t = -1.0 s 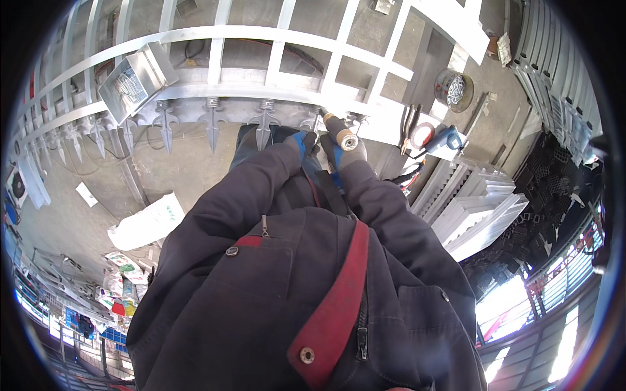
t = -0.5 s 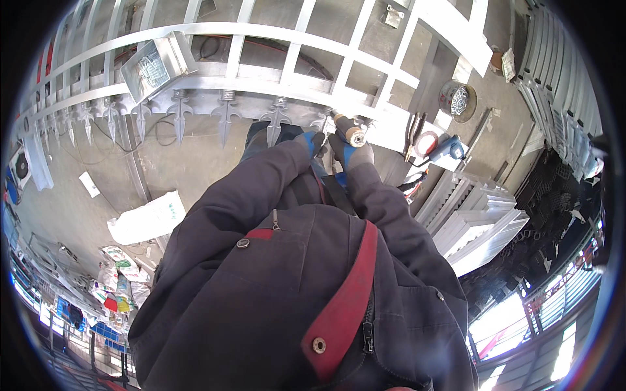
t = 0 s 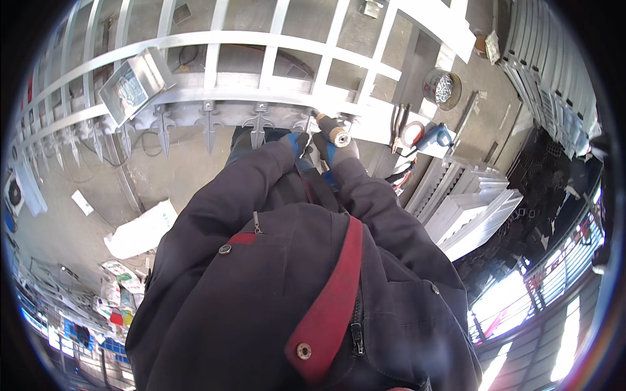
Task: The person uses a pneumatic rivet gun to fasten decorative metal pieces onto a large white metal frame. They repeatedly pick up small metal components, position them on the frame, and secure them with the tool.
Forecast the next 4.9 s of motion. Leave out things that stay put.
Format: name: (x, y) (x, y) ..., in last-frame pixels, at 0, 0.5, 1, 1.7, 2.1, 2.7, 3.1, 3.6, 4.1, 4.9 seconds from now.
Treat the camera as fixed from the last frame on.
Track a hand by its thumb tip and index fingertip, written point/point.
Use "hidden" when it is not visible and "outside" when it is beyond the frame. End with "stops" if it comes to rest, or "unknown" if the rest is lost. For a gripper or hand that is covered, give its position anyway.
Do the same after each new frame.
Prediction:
blue and black pneumatic rivet gun: (332, 136) (328, 146) (317, 171) (349, 179) (378, 185) (373, 159) (374, 155) (376, 156) (376, 154) (369, 148)
left hand: (308, 137)/(311, 144) (286, 120)/(290, 128) (277, 125)/(286, 138) (196, 108)/(218, 110) (329, 136)/(327, 121) (347, 119)/(349, 112) (350, 125)/(353, 114) stops
right hand: (316, 137)/(325, 137) (312, 148)/(316, 140) (306, 183)/(307, 163) (329, 186)/(326, 170) (362, 181)/(364, 175) (361, 158)/(361, 154) (360, 155)/(361, 147) (360, 156)/(362, 149) (361, 153)/(362, 147) (364, 152)/(369, 142)

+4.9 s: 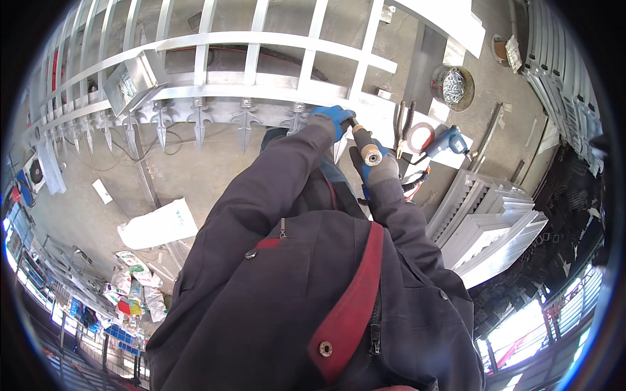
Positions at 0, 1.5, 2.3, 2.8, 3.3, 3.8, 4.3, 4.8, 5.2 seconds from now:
blue and black pneumatic rivet gun: (366, 150) (365, 142) (361, 139) (360, 136) (361, 136) (370, 156) (356, 166) (360, 176) (366, 194)
left hand: (348, 123)/(352, 115) (336, 148)/(335, 147) (338, 149)/(335, 147) (332, 142)/(333, 142) (338, 144)/(335, 144) (321, 129)/(319, 134) (312, 123)/(319, 132) (141, 100)/(156, 90) (216, 134)/(223, 142)
right hand: (360, 153)/(367, 144) (350, 145)/(358, 143) (350, 142)/(359, 142) (349, 140)/(355, 133) (348, 141)/(357, 140) (352, 161)/(349, 149) (335, 177)/(333, 155) (335, 181)/(335, 164) (353, 188)/(354, 178)

